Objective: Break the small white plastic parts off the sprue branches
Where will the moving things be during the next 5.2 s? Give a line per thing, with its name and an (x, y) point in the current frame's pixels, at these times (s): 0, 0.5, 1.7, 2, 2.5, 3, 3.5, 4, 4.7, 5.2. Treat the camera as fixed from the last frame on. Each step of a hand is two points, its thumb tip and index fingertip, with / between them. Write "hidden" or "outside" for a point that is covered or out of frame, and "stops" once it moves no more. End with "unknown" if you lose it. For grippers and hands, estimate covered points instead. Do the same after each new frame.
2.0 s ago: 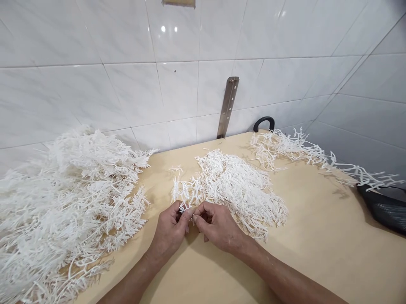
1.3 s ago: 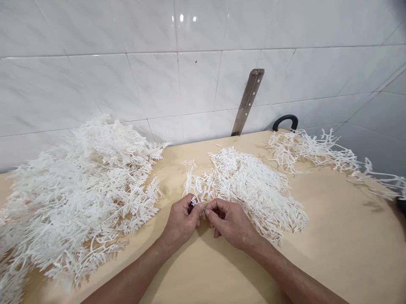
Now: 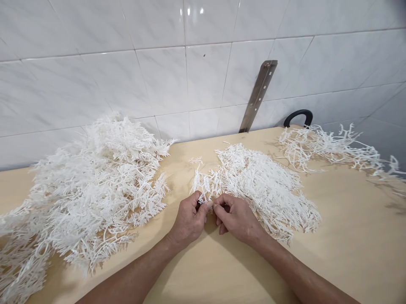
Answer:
small white plastic sprue branch: (206, 187) (200, 183) (203, 186) (206, 187) (197, 181) (189, 177) (190, 180) (202, 188) (202, 188) (199, 183)
left hand: (212, 201)/(203, 211) (207, 193)/(202, 204) (210, 196)/(201, 208) (210, 201)/(202, 214) (200, 189)/(198, 191) (189, 183)/(192, 187) (191, 187)/(192, 195) (209, 203)/(210, 215) (210, 203)/(209, 213) (207, 200)/(203, 209)
right hand: (215, 208)/(215, 212) (220, 200)/(223, 202) (217, 207)/(214, 212) (215, 206)/(215, 210) (231, 191)/(230, 189) (228, 199)/(218, 195) (212, 197)/(209, 193) (213, 195)/(212, 201) (220, 193)/(222, 197) (222, 194)/(223, 196)

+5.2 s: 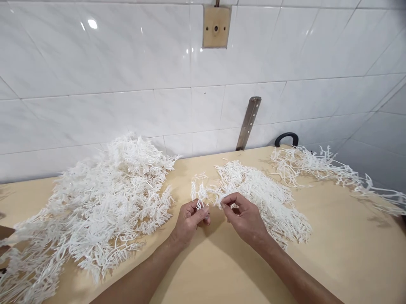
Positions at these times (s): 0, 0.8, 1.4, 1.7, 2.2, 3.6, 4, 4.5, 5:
small white plastic sprue branch: (203, 193) (185, 184) (185, 186) (197, 190) (194, 192) (193, 201) stops
left hand: (210, 208)/(206, 216) (194, 197)/(194, 191) (195, 197)/(195, 192) (205, 203)/(205, 200) (205, 203)/(206, 206) (198, 196)/(197, 203) stops
right hand: (223, 204)/(223, 206) (197, 179)/(198, 179) (218, 188)/(220, 182) (213, 188)/(212, 185) (199, 189)/(202, 196) (200, 192)/(202, 198) stops

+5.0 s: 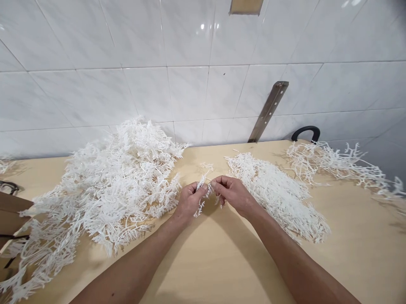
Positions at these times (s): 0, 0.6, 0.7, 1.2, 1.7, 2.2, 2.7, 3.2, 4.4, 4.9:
right hand: (211, 184)/(212, 190) (213, 185)/(215, 191) (214, 185)/(215, 191) (215, 186)/(214, 191) (215, 188)/(214, 191) (214, 188)/(213, 191) (216, 186)/(215, 192) (237, 181)/(234, 184) (214, 187)/(212, 190) (216, 186)/(212, 188)

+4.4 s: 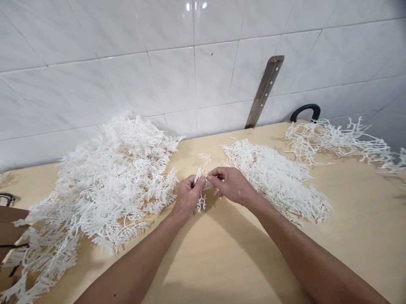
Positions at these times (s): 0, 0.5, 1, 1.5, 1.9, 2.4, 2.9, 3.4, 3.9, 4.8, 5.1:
right hand: (210, 178)/(208, 181) (212, 177)/(208, 179) (238, 165)/(235, 167) (211, 177)/(213, 181) (211, 179)/(210, 184) (214, 179)/(211, 185) (234, 167)/(232, 169) (210, 181)/(207, 183) (211, 181)/(209, 184) (211, 182)/(210, 186) (236, 168)/(233, 171)

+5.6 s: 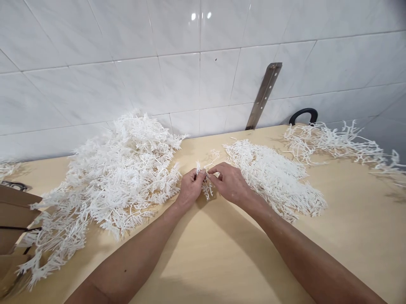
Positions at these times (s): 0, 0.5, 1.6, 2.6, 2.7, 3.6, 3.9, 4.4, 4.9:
right hand: (211, 175)/(208, 174) (212, 175)/(211, 179) (227, 170)/(226, 173) (209, 177)/(209, 179) (209, 177)/(209, 180) (253, 161)/(249, 161) (234, 185)/(236, 190) (240, 176)/(240, 181) (232, 173)/(228, 176)

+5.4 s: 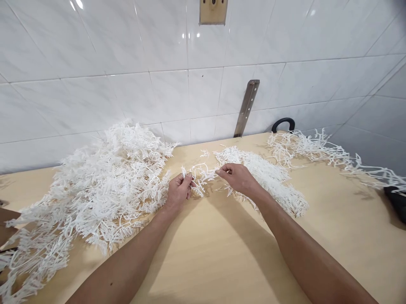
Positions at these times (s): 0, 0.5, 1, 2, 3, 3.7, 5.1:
left hand: (194, 173)/(193, 181) (193, 173)/(193, 182) (191, 171)/(192, 180) (191, 171)/(192, 181) (191, 171)/(191, 181) (204, 177)/(202, 185) (218, 195)/(212, 194)
right hand: (218, 171)/(223, 178) (219, 177)/(220, 175) (239, 166)/(235, 163) (212, 167)/(212, 167) (218, 188)/(207, 182) (221, 188)/(216, 188) (216, 189)/(216, 194)

